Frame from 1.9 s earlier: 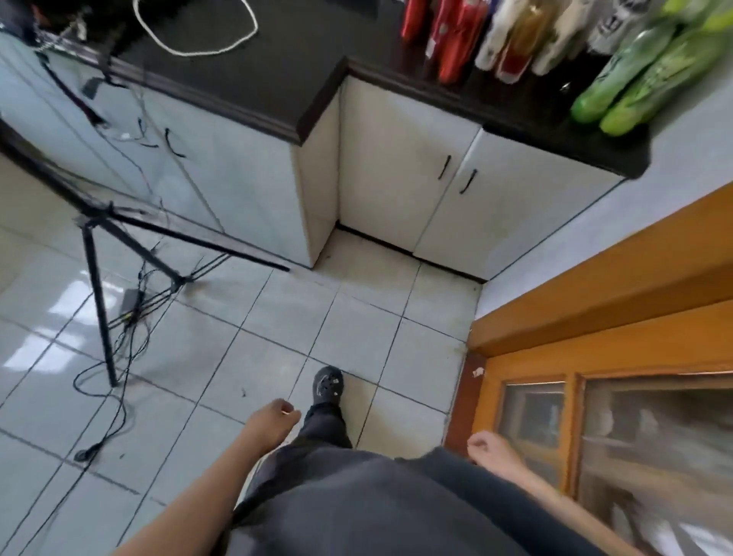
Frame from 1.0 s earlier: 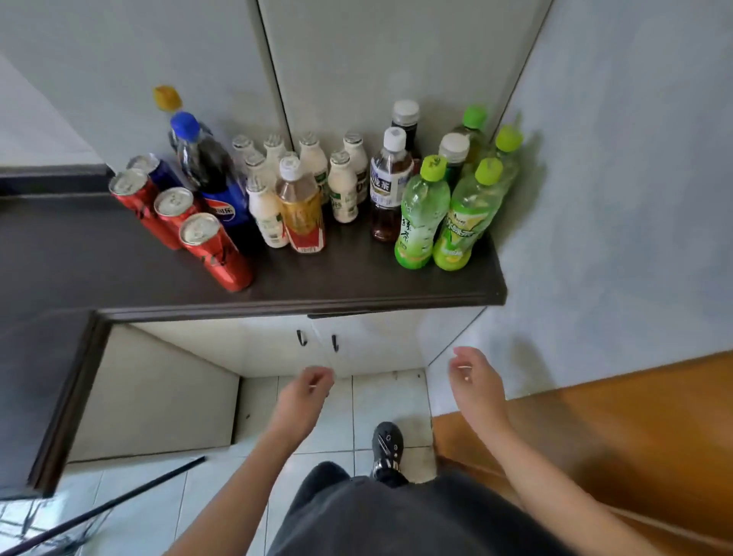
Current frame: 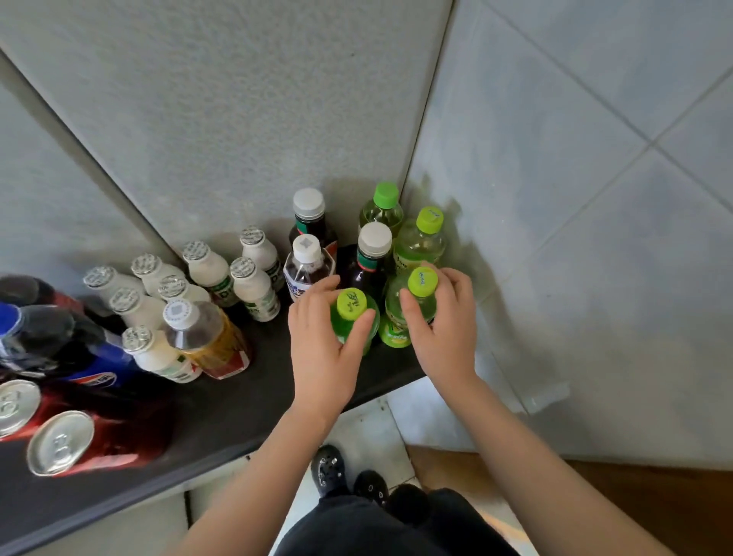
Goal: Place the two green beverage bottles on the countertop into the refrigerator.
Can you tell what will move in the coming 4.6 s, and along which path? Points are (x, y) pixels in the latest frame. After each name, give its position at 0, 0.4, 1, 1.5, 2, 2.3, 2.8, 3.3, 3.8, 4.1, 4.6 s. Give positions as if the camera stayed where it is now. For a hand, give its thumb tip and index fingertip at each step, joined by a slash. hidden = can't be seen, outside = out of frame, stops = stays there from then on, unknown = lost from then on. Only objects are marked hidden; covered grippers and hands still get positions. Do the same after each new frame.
green tea bottle with pale green label: (353, 321) (318, 359) outside outside hidden hidden hidden hidden hidden hidden hidden
green iced tea bottle with yellow-green label: (410, 305) (401, 322) (268, 534) outside hidden hidden hidden hidden hidden hidden hidden
left hand: (368, 311)/(350, 293) (295, 332)/(294, 316) outside unknown
right hand: (406, 289)/(419, 267) (408, 303)/(412, 280) (255, 480)/(239, 499) outside unknown

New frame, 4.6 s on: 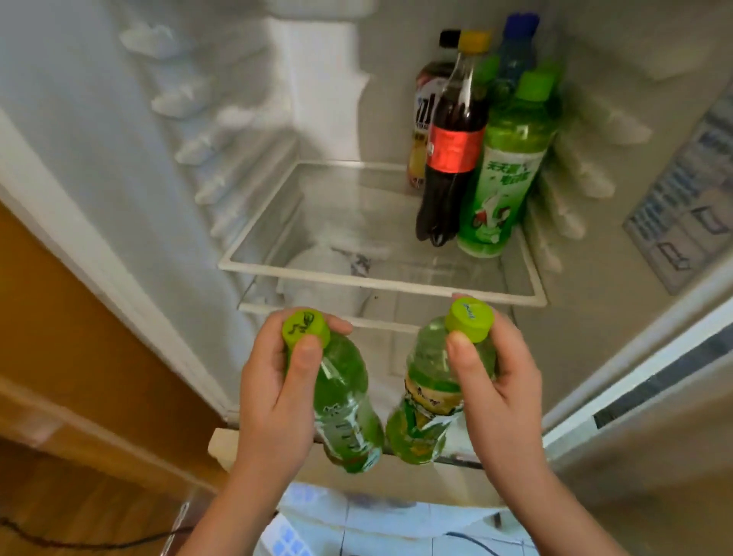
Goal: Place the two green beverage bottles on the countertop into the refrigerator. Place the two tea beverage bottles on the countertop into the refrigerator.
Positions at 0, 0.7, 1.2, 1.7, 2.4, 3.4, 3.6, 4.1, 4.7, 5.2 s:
green tea bottle with pale green label: (339, 397) (416, 189) (436, 180) (441, 188) (431, 199) hidden hidden hidden hidden hidden
green iced tea bottle with yellow-green label: (435, 384) (490, 194) (498, 188) (506, 200) (494, 206) hidden hidden hidden hidden hidden
left hand: (314, 324)/(342, 325) (421, 73)/(437, 97) (445, 161)/(418, 120) (451, 259)/(418, 197) (449, 394)/(456, 371) outside unknown
right hand: (453, 335)/(446, 312) (525, 98)/(531, 92) (497, 133)/(544, 111) (464, 262)/(499, 222) (501, 454)/(515, 424) unknown

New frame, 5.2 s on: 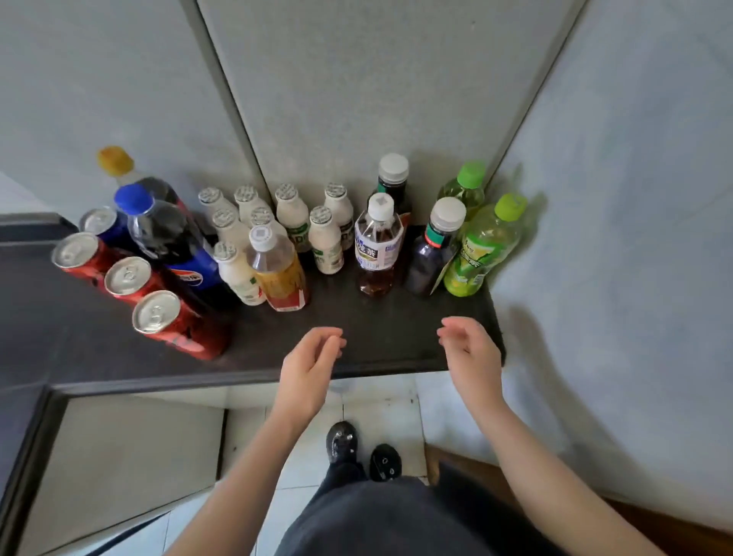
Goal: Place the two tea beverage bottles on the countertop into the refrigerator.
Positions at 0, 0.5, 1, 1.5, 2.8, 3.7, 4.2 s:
oolong tea bottle with white label: (377, 244) (381, 237) (379, 247) (340, 335) outside hidden hidden
dark tea bottle with white cap: (433, 248) (439, 245) (435, 266) (421, 331) outside hidden hidden
left hand: (334, 337)/(345, 333) (396, 223)/(385, 197) (384, 220)/(381, 214) (325, 270)/(331, 276) unknown
right hand: (447, 334)/(439, 321) (430, 236)/(463, 200) (420, 236)/(443, 230) (420, 272)/(427, 261) unknown

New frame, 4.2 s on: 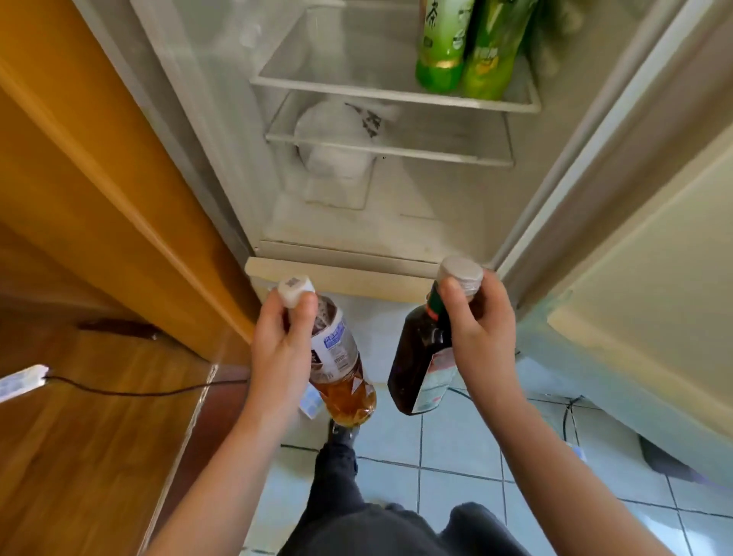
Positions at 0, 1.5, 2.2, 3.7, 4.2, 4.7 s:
oolong tea bottle with white label: (333, 355) outside outside outside hidden hidden
dark tea bottle with white cap: (429, 344) outside outside outside hidden hidden
left hand: (318, 289)/(318, 281) outside (355, 21)/outside (401, 240)/(407, 236) (372, 511)/(370, 506) outside
right hand: (444, 283)/(444, 281) outside (370, 10)/outside (443, 279)/(443, 269) outside outside

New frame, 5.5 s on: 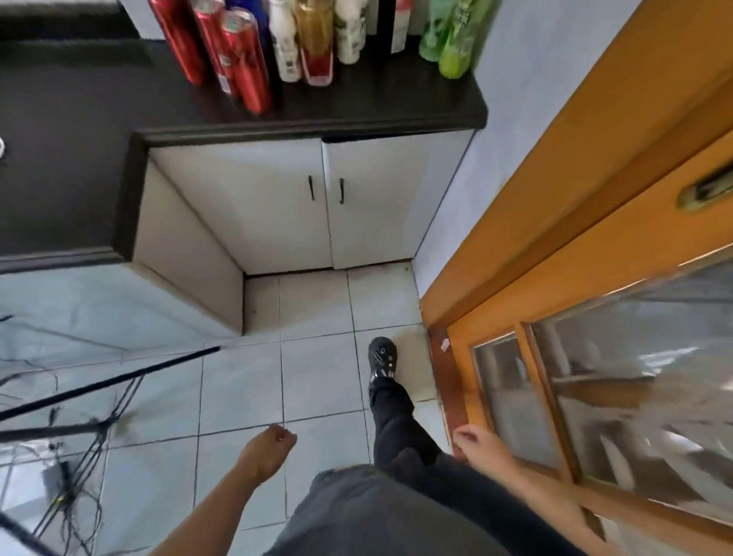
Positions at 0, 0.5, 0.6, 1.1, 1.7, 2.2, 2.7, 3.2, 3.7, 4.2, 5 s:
amber tea bottle with yellow-red label: (315, 40) (315, 40) (315, 40) (315, 40) (318, 35) (324, 47) (324, 16) (300, 63) (281, 197) (246, 392) outside
second dark tea bottle with white cap: (396, 23) (396, 23) (396, 23) (396, 23) (404, 23) (401, 42) (383, 59) (340, 84) (295, 178) (235, 315) outside
left hand: (292, 435)/(289, 444) (344, 255)/(343, 262) (347, 238)/(349, 245) (318, 32)/(322, 23) outside outside outside outside (215, 144)/(198, 135) (140, 430)/(119, 440) outside
right hand: (454, 436)/(448, 439) (453, 259)/(447, 266) (442, 241)/(436, 249) (401, 96)/(396, 85) outside outside outside outside (237, 83)/(226, 98) (120, 314)/(117, 313) outside

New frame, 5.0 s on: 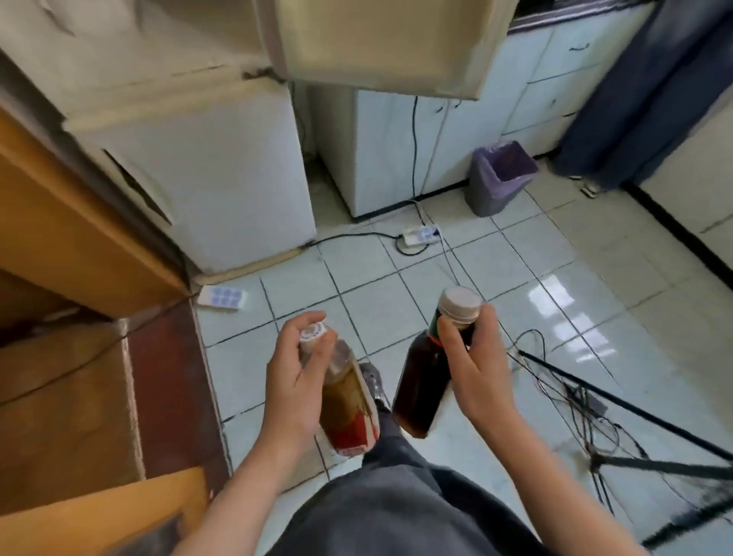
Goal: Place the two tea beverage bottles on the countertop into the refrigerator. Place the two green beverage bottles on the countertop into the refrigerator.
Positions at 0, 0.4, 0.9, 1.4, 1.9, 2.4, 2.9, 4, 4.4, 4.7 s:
amber tea bottle with yellow-red label: (341, 392) (240, 214) (155, 122) outside outside outside outside outside hidden hidden
second dark tea bottle with white cap: (431, 367) (316, 161) (221, 93) outside outside outside outside outside hidden hidden
left hand: (329, 334)/(330, 317) (200, 183)/(191, 166) (136, 99)/(131, 93) outside outside outside outside outside (206, 102)/(214, 104) (230, 226)/(233, 232)
right hand: (442, 324)/(448, 313) (315, 133)/(317, 126) (219, 72)/(219, 64) outside outside outside outside outside (250, 126)/(260, 125) (257, 289)/(248, 289)

